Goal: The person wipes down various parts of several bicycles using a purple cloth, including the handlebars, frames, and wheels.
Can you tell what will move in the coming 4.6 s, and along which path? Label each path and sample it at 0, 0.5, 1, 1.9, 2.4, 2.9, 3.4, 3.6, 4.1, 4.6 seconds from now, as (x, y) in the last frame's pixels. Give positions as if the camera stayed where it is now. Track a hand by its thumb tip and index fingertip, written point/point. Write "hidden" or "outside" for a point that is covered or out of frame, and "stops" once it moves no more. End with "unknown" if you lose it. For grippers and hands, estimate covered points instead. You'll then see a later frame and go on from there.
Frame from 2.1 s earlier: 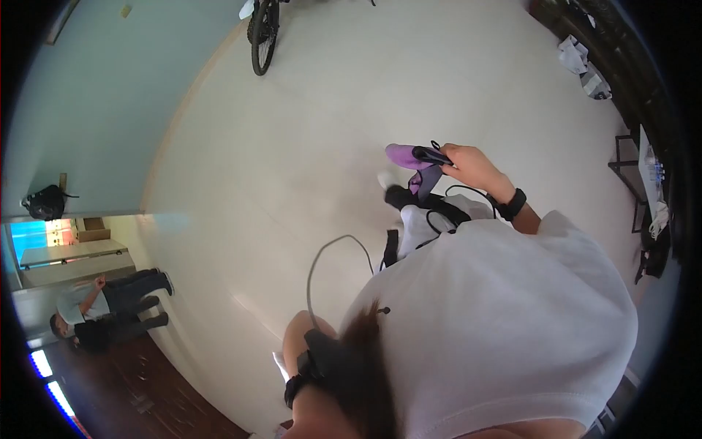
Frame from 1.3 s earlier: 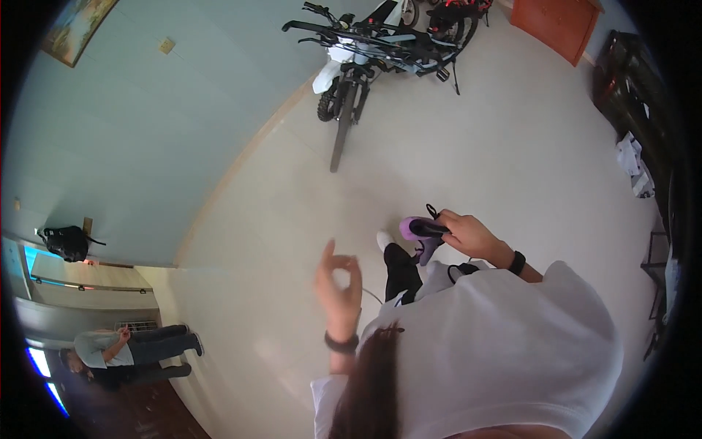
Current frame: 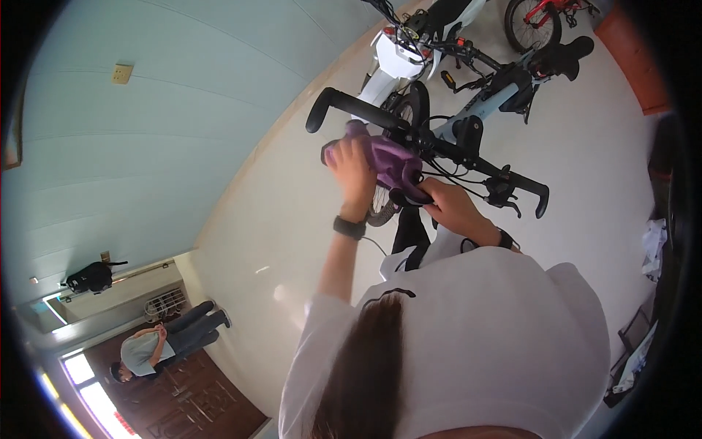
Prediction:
purple cloth with dark edging: (384, 160) (361, 208) (369, 166) (362, 131) (390, 148) (384, 151) (348, 147) (366, 168) (348, 166) (458, 179)
left hand: (366, 156)/(357, 137) (333, 189)/(331, 182) (364, 173)/(348, 152) (353, 148)/(328, 136) (381, 191)/(380, 178) (382, 194)/(378, 184) (354, 185)/(340, 174) (373, 210)/(365, 192) (346, 181)/(345, 169) (440, 185)/(447, 174)
right hand: (425, 210)/(421, 193) (404, 233)/(394, 217) (400, 186)/(399, 179) (414, 140)/(411, 120) (407, 143)/(398, 114) (397, 148)/(387, 109) (362, 126)/(346, 100) (334, 194)/(316, 178) (357, 181)/(349, 160) (468, 197)/(475, 180)

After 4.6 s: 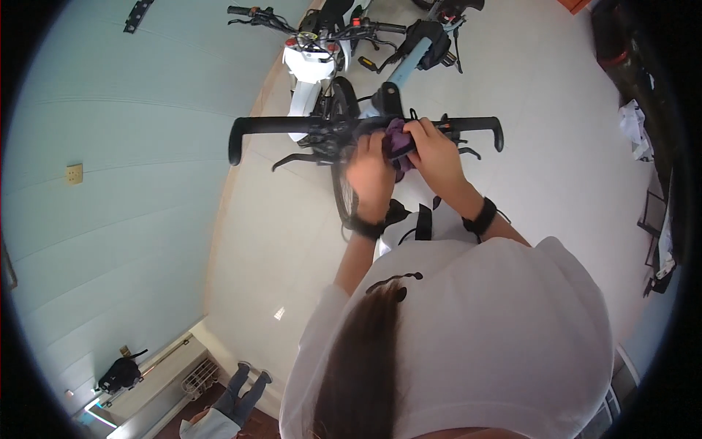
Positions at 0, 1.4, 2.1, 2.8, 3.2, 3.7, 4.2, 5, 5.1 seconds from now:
purple cloth with dark edging: (395, 143) (449, 135) (464, 128) (550, 90) (528, 56) (465, 22) (465, 20) (461, 14) (454, 7)
left hand: (381, 157)/(382, 143) (452, 167)/(448, 152) (478, 155)/(476, 146) (542, 109)/(539, 94) (519, 95)/(514, 84) (459, 48)/(454, 42) (480, 28)/(468, 17) (461, 41)/(444, 32) (462, 29)/(448, 23)
right hand: (413, 156)/(410, 136) (462, 155)/(462, 138) (483, 145)/(481, 135) (561, 91)/(558, 77) (540, 46)/(530, 33) (485, 25)/(474, 14) (486, 34)/(473, 23) (468, 33)/(454, 25) (467, 22)/(454, 14)

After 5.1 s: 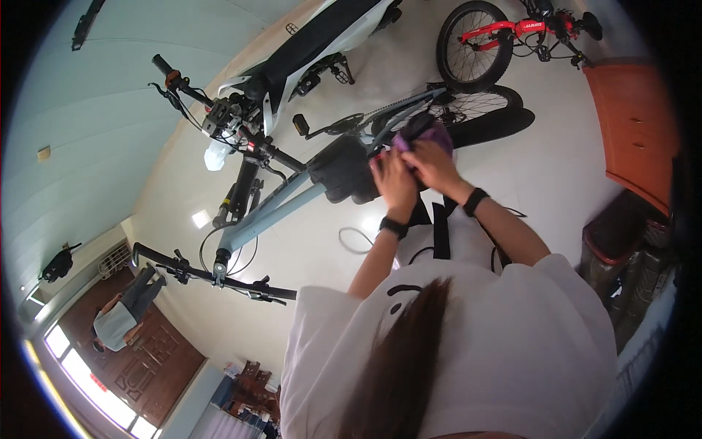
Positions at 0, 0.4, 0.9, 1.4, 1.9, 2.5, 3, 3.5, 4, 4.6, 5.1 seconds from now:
purple cloth with dark edging: (422, 136) (418, 154) (415, 142) (450, 133) (407, 148) (455, 139) (408, 146) (427, 149) (412, 126) (430, 217) (448, 153)
left hand: (404, 168)/(396, 150) (394, 187)/(382, 168) (412, 171)/(394, 154) (372, 164)/(369, 160) (368, 169)/(364, 165) (369, 171)/(365, 165) (381, 166)/(374, 160) (384, 160)/(378, 154) (386, 151)/(381, 147) (426, 228)/(421, 222) (440, 159)/(432, 152)
right hand: (415, 168)/(404, 154) (398, 188)/(389, 180) (416, 160)/(409, 141) (460, 148)/(454, 135) (416, 175)/(405, 167) (461, 166)/(453, 159) (409, 171)/(400, 164) (449, 172)/(442, 170) (413, 124)/(405, 114) (428, 223)/(419, 214) (453, 167)/(456, 146)

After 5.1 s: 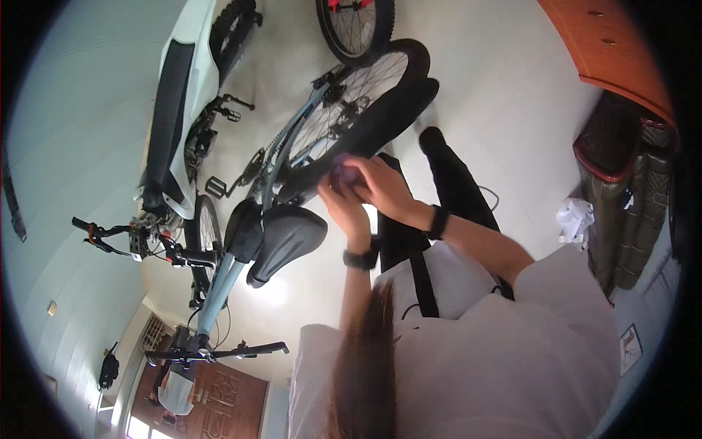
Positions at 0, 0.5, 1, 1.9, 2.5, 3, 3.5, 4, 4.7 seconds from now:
purple cloth with dark edging: (346, 173) (449, 119) (517, 122) outside outside (441, 0) outside outside outside
left hand: (341, 182)/(331, 176) (444, 114)/(440, 110) (504, 103)/(494, 99) (442, 6)/(432, 12) outside (448, 8)/(439, 0) outside outside outside
right hand: (356, 190)/(347, 167) (451, 116)/(454, 108) (534, 129)/(536, 118) (472, 1)/outside (426, 6)/outside (447, 16)/(446, 20) (457, 8)/(455, 8) outside outside

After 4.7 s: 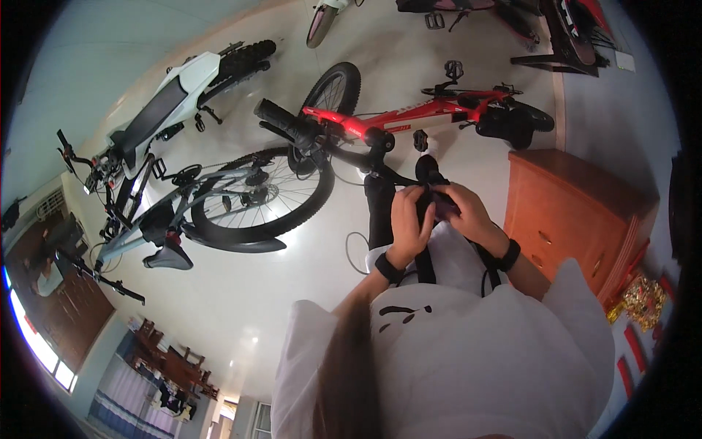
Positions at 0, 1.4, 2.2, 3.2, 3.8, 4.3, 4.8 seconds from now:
purple cloth with dark edging: (437, 204) (404, 98) (349, 128) (358, 126) (290, 91) (421, 73) (410, 120)
left hand: (431, 206)/(418, 188) (293, 180)/(290, 174) (335, 135)/(337, 130) (341, 126)/(344, 120) (282, 102)/(274, 99) (303, 163)/(285, 146) (300, 148)/(270, 142)
right hand: (442, 208)/(436, 188) (425, 98)/(413, 75) (341, 127)/(341, 116) (356, 124)/(354, 111) (309, 88)/(293, 78) (434, 87)/(432, 70) (388, 137)/(385, 125)

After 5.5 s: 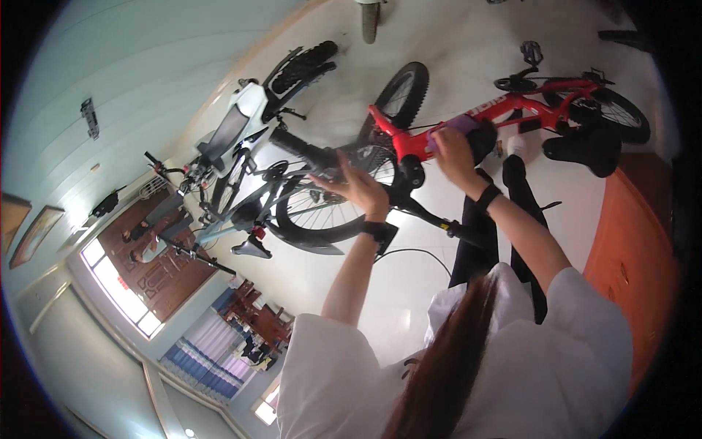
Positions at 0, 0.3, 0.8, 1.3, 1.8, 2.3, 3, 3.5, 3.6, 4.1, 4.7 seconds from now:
purple cloth with dark edging: (465, 134) (479, 124) (484, 123) (486, 121) (484, 173) (548, 204) (538, 137) (530, 152) (538, 132) (559, 116) (563, 131)
left hand: (352, 174)/(337, 152) (365, 168)/(355, 146) (385, 161)/(380, 135) (374, 162)/(367, 138) (355, 175)/(330, 156) (528, 211)/(532, 200) (533, 133)/(528, 128) (525, 123)/(515, 114) (535, 151)/(525, 132) (555, 136)/(544, 111) (559, 129)/(552, 119)
right hand: (436, 146)/(436, 136) (467, 135)/(461, 125) (466, 123)/(468, 114) (472, 131)/(467, 117) (493, 193)/(494, 184) (560, 223)/(564, 207) (547, 161)/(553, 133) (538, 136)/(541, 131) (549, 158)/(550, 143) (562, 146)/(567, 120) (569, 147)/(572, 124)

